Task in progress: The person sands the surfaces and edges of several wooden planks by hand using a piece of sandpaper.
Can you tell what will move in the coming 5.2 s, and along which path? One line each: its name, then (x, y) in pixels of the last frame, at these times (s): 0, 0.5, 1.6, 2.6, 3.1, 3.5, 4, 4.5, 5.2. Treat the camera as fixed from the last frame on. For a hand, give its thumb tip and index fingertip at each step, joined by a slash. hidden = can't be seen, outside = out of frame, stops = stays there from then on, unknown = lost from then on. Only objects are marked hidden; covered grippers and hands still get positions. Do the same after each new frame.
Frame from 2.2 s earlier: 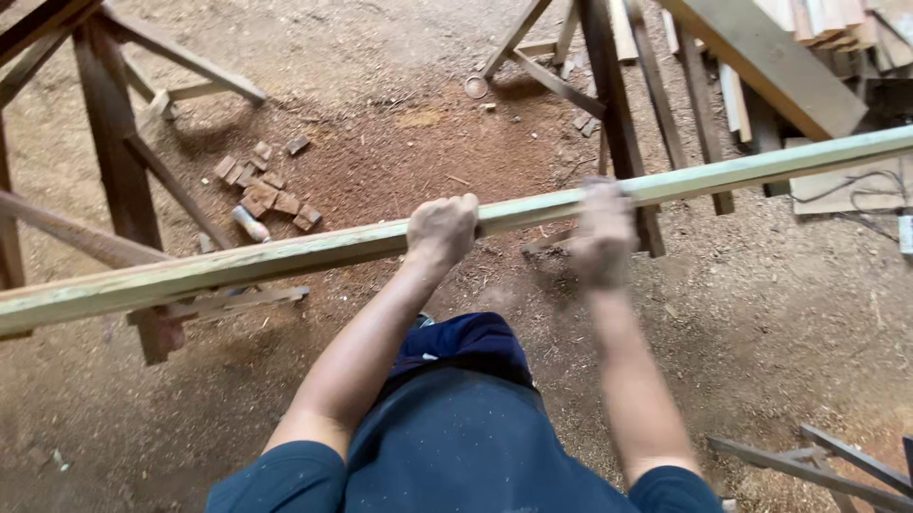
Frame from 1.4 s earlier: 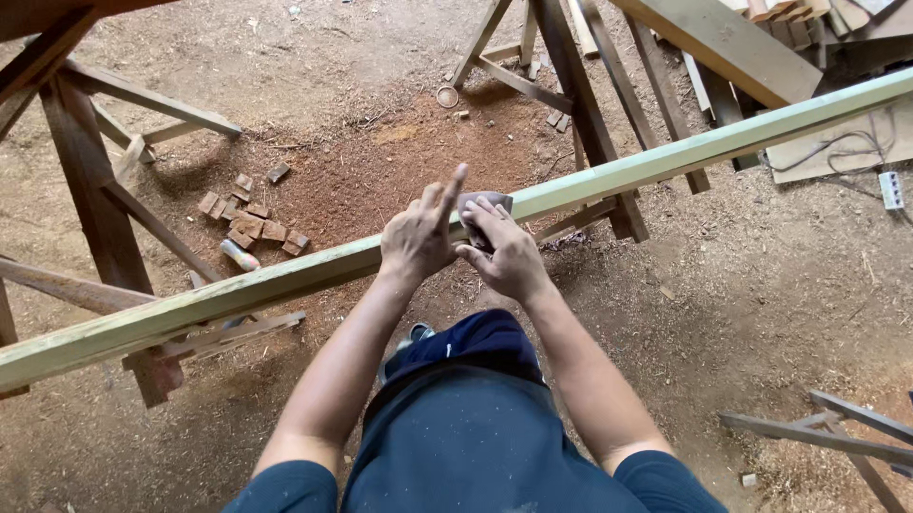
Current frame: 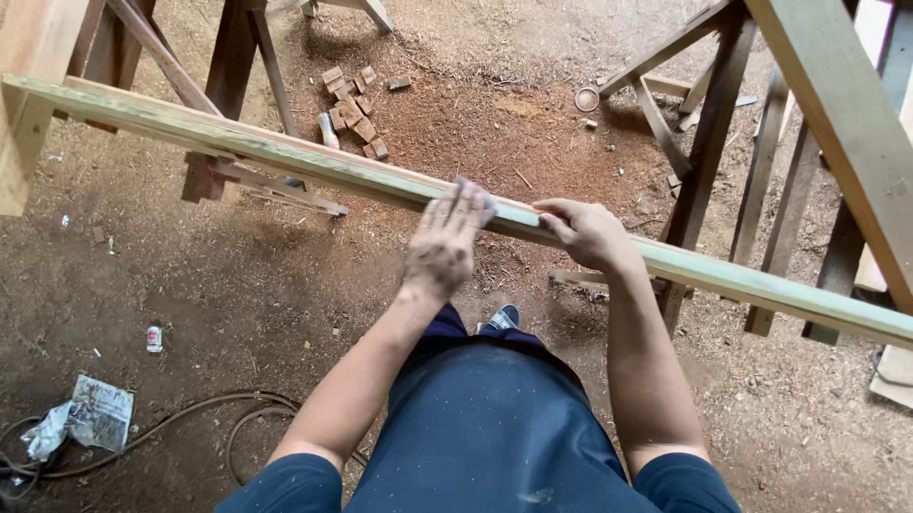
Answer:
long pale green wooden plank: (528, 222) (528, 213) (532, 211) (525, 212) (529, 207) (533, 204) (524, 201) (507, 198) (541, 197)
folded piece of brown sandpaper: (474, 202) (453, 189) (439, 175) (484, 187) (478, 179) (419, 163) (385, 151) (358, 141) (511, 167)
left hand: (466, 221)/(478, 191) (449, 209)/(464, 180) (450, 197)/(466, 172) (478, 205)/(499, 179) (480, 199)/(493, 172) (425, 172)/(441, 155) (390, 160)/(407, 143) (379, 146)/(396, 140) (516, 183)/(531, 171)
right hand: (543, 213)/(538, 205) (554, 229)/(554, 201) (552, 209)/(579, 222) (547, 198)/(576, 217) (548, 201)/(586, 216) (545, 205)/(591, 217) (548, 206)/(593, 218) (555, 208)/(602, 221) (576, 199)/(618, 218)

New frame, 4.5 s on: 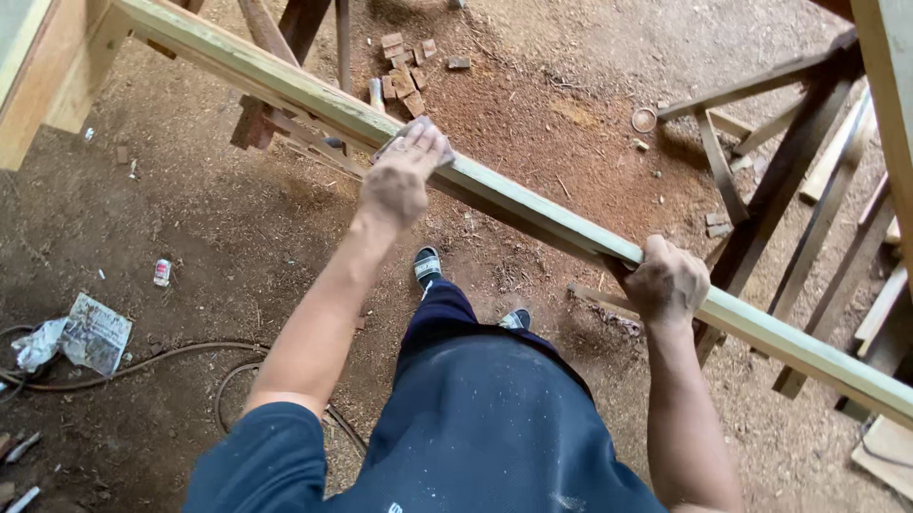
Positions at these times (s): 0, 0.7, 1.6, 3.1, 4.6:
long pale green wooden plank: (553, 225) (590, 231) (634, 252) (542, 203) (540, 212)
folded piece of brown sandpaper: (421, 144) (568, 198) (536, 196) (495, 164) (459, 154)
left hand: (441, 153)/(459, 150) (571, 215)/(587, 205) (552, 204)/(569, 192) (496, 183)/(516, 175) (458, 196)/(468, 159)
right hand: (601, 246)/(647, 268) (626, 242)/(663, 268) (650, 245)/(680, 269) (536, 205)/(552, 194) (531, 204)/(552, 210)

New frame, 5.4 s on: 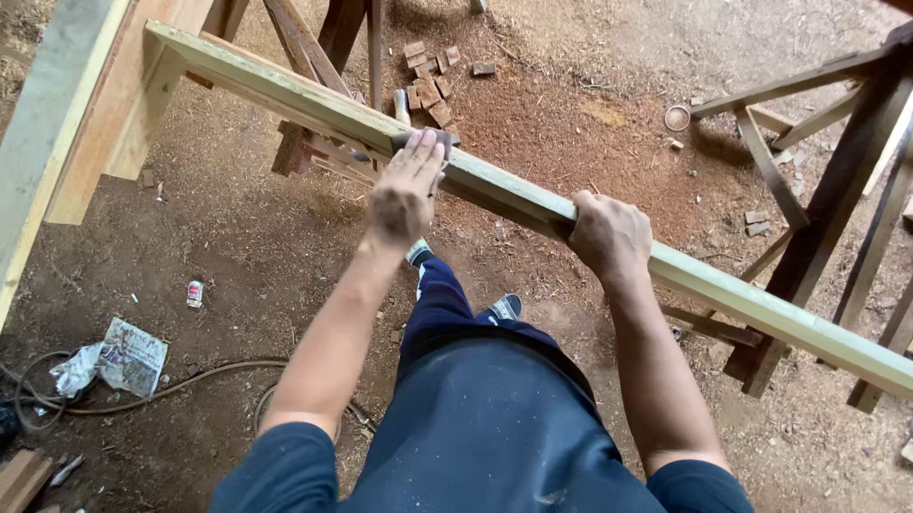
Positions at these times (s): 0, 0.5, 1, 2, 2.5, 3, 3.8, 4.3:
long pale green wooden plank: (573, 222) (572, 222) (572, 223) (566, 221) (553, 221) (529, 204) (494, 172) (480, 161)
folded piece of brown sandpaper: (424, 148) (409, 143) (403, 135) (431, 138) (412, 139) (323, 91) (406, 117) (385, 93)
left hand: (441, 161)/(443, 144) (438, 161)/(437, 143) (443, 155)/(441, 141) (444, 140)/(451, 140) (428, 148)/(436, 151) (339, 102)/(351, 95) (388, 128)/(413, 116) (378, 116)/(404, 96)
right hand: (559, 211)/(580, 220) (556, 215)/(585, 224) (563, 212)/(587, 223) (569, 214)/(595, 226) (559, 221)/(589, 227) (553, 231)/(595, 219) (431, 140)/(465, 154) (426, 145)/(466, 155)

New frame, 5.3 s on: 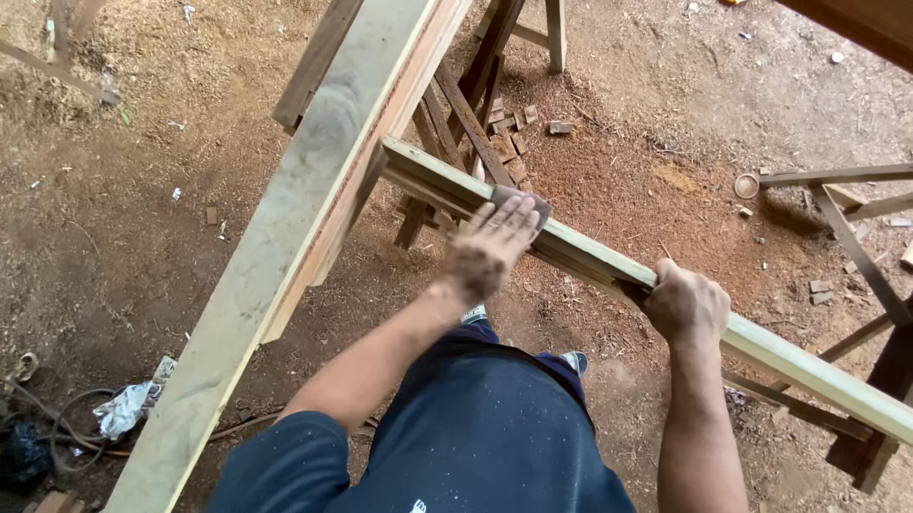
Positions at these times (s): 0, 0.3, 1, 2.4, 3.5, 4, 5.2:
long pale green wooden plank: (642, 285) (644, 288) (650, 290) (685, 308) (809, 383) (843, 416) (845, 396)
folded piece of brown sandpaper: (521, 209) (460, 179) (462, 165) (594, 238) (661, 281) (675, 306) (723, 300)
left hand: (506, 207)/(512, 190) (436, 177)/(428, 149) (442, 168)/(446, 144) (573, 252)/(596, 232) (660, 309)/(680, 282) (681, 329)/(687, 301) (718, 323)/(726, 294)
right hand: (623, 277)/(661, 295) (631, 274)/(661, 294) (625, 280)/(666, 301) (627, 281)/(671, 299) (790, 383)/(843, 408) (808, 391)/(854, 415) (802, 371)/(841, 396)

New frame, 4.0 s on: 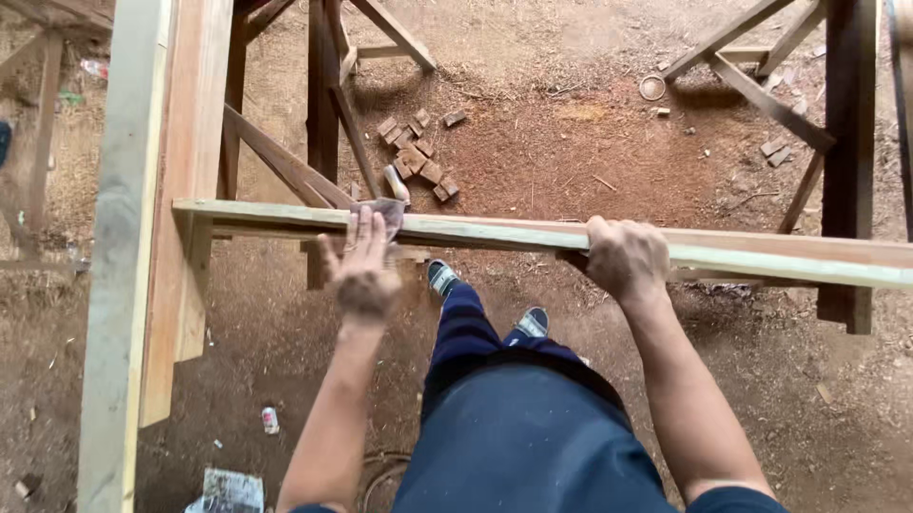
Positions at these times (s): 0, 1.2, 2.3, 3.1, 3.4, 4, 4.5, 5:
long pale green wooden plank: (588, 244) (593, 226) (591, 221) (569, 200) (559, 198) (564, 198) (614, 205) (653, 208)
folded piece of brown sandpaper: (379, 218) (427, 193) (468, 232) (462, 205) (689, 195) (717, 196) (704, 197) (652, 196)
left hand: (397, 235)/(391, 209) (433, 215)/(430, 187) (456, 241)/(444, 186) (462, 192)/(425, 191) (458, 176)/(432, 191) (475, 203)/(436, 192) (452, 191)/(428, 197) (472, 203)/(432, 198)
right hand: (549, 237)/(600, 239) (549, 222)/(594, 227) (461, 228)/(458, 183) (474, 196)/(476, 169) (677, 166)/(672, 173) (693, 171)/(691, 175) (683, 185)/(683, 190) (643, 200)/(649, 181)

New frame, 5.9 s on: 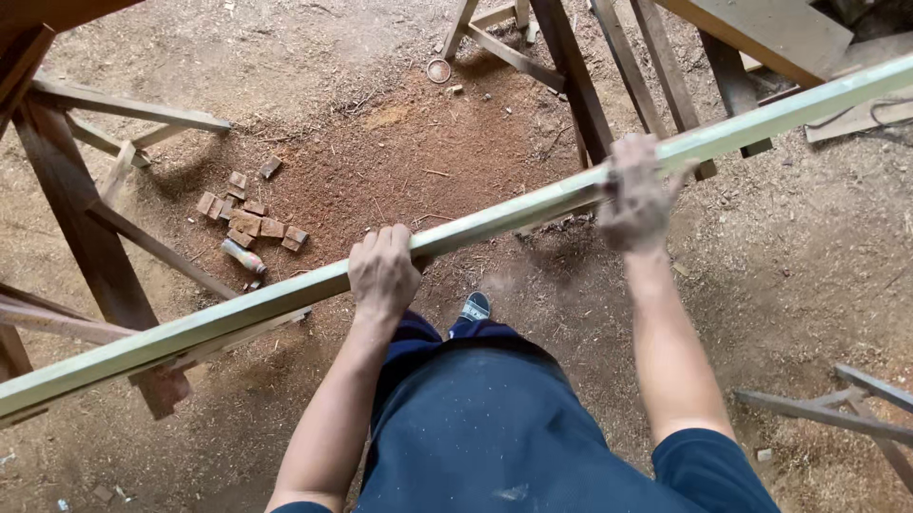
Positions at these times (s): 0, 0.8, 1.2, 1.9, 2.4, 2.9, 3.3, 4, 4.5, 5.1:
long pale green wooden plank: (464, 231) (505, 236) (545, 201) (581, 171) (542, 188) (437, 201) (312, 289) outside outside outside
folded piece of brown sandpaper: (622, 167) (576, 186) (702, 155) (642, 150) (664, 141) (772, 92) (674, 97) (447, 263) (456, 258) (461, 258)
left hand: (425, 244)/(404, 246) (440, 259)/(420, 263) (412, 264)/(383, 232) (419, 277)/(374, 217) (473, 259)/(453, 187) (448, 193)/(457, 142) (300, 267)/(275, 201) outside outside outside
right hand: (589, 164)/(592, 149) (574, 194)/(564, 193) (679, 146)/(701, 118) (630, 178)/(642, 114) (652, 182)/(655, 110) (747, 93)/(768, 71) (630, 93)/(631, 79) (427, 272)/(442, 236) (428, 251)/(460, 241) (438, 252)/(464, 242)

